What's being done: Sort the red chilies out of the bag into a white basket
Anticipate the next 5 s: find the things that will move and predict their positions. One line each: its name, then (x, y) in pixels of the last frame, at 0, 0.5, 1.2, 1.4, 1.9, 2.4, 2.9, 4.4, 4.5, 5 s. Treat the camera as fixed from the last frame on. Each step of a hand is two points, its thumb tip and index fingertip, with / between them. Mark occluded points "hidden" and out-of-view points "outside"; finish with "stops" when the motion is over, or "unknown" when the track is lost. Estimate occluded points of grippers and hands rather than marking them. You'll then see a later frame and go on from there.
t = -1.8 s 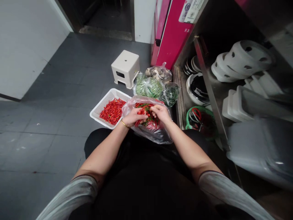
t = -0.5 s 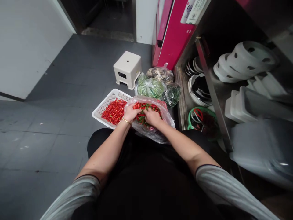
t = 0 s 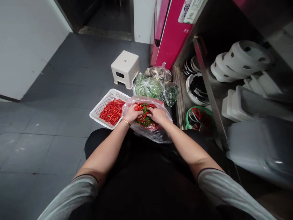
right hand: (149, 114)/(148, 109) (145, 109)/(142, 105) (145, 114)/(147, 118) (141, 117)/(144, 122) (148, 107)/(147, 107) (146, 106)/(146, 107) (148, 117)/(147, 114) (153, 118)/(150, 117) (152, 117)/(150, 116) (149, 105)/(151, 108)

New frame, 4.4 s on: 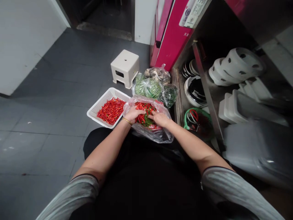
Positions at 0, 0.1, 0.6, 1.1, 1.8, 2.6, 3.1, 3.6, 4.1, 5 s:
handful of red chilies: (139, 110) (140, 110) (142, 110) (140, 112) (101, 101) hidden hidden hidden hidden hidden
handful of red chilies: hidden hidden hidden hidden hidden hidden (139, 110) (138, 112) (140, 108) (146, 110)
left hand: (147, 113)/(145, 109) (146, 112)/(144, 109) (148, 115)/(147, 110) (148, 113)/(147, 112) (111, 99)/(108, 97) (149, 108)/(149, 109) (144, 105)/(142, 107) (143, 108)/(141, 108) (143, 108)/(143, 111) (151, 111)/(150, 112)
right hand: (153, 118)/(149, 116) (152, 116)/(150, 116) (150, 105)/(152, 108) (153, 110)/(152, 107) (151, 110)/(149, 110) (155, 116)/(153, 114) (145, 113)/(144, 112) (147, 117)/(145, 118) (149, 115)/(148, 115) (150, 108)/(149, 110)

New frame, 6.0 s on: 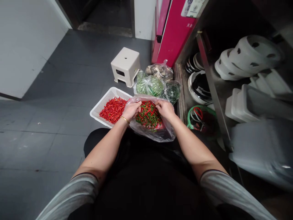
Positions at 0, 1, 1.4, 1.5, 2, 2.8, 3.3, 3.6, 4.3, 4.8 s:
handful of red chilies: (139, 109) (140, 110) (145, 115) (146, 114) (145, 113) (147, 113) (141, 112) (146, 111) (146, 111) (135, 110)
right hand: (155, 107)/(154, 105) (153, 119)/(154, 118) (150, 117)/(153, 120) (148, 111)/(152, 115) (152, 115)/(150, 114) (155, 112)/(154, 112) (157, 121)/(157, 121) (152, 111)/(152, 112) (153, 111)/(156, 113) (155, 121)/(155, 121)

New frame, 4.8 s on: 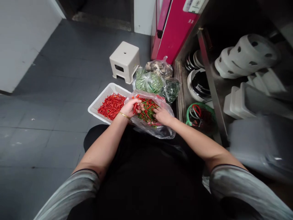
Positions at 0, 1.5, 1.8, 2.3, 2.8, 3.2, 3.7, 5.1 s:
handful of red chilies: (136, 106) (142, 101) (144, 102) (136, 103) (140, 103) (142, 105) (133, 105) hidden
left hand: (142, 101)/(138, 104) (151, 107)/(145, 105) (151, 108)/(145, 107) (144, 100)/(141, 103) (149, 106)/(141, 108) (145, 109)/(141, 109) (134, 110)/(133, 109) unknown
right hand: (154, 117)/(154, 118) (146, 102)/(147, 104) (148, 103)/(147, 106) (156, 119)/(157, 119) (152, 111)/(154, 111) (147, 118)/(146, 114) (153, 117)/(152, 115) (149, 103)/(148, 99)

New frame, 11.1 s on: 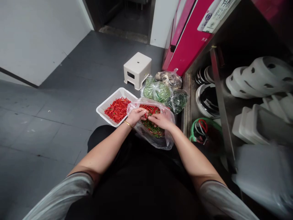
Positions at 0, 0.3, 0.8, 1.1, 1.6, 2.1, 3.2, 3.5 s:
handful of red chilies: (145, 114) (145, 114) (142, 116) (143, 114) (138, 110) (145, 112) (149, 115) (141, 112)
left hand: (149, 110)/(148, 113) (146, 109)/(146, 111) (148, 113)/(144, 116) (149, 110)/(144, 115) (142, 106)/(141, 107) (150, 106)/(146, 109) (158, 114)/(152, 117) (150, 108)/(147, 108)
right hand: (148, 118)/(151, 122) (151, 113)/(151, 119) (153, 119)/(154, 118) (146, 120)/(149, 124) (154, 111)/(157, 113) unknown

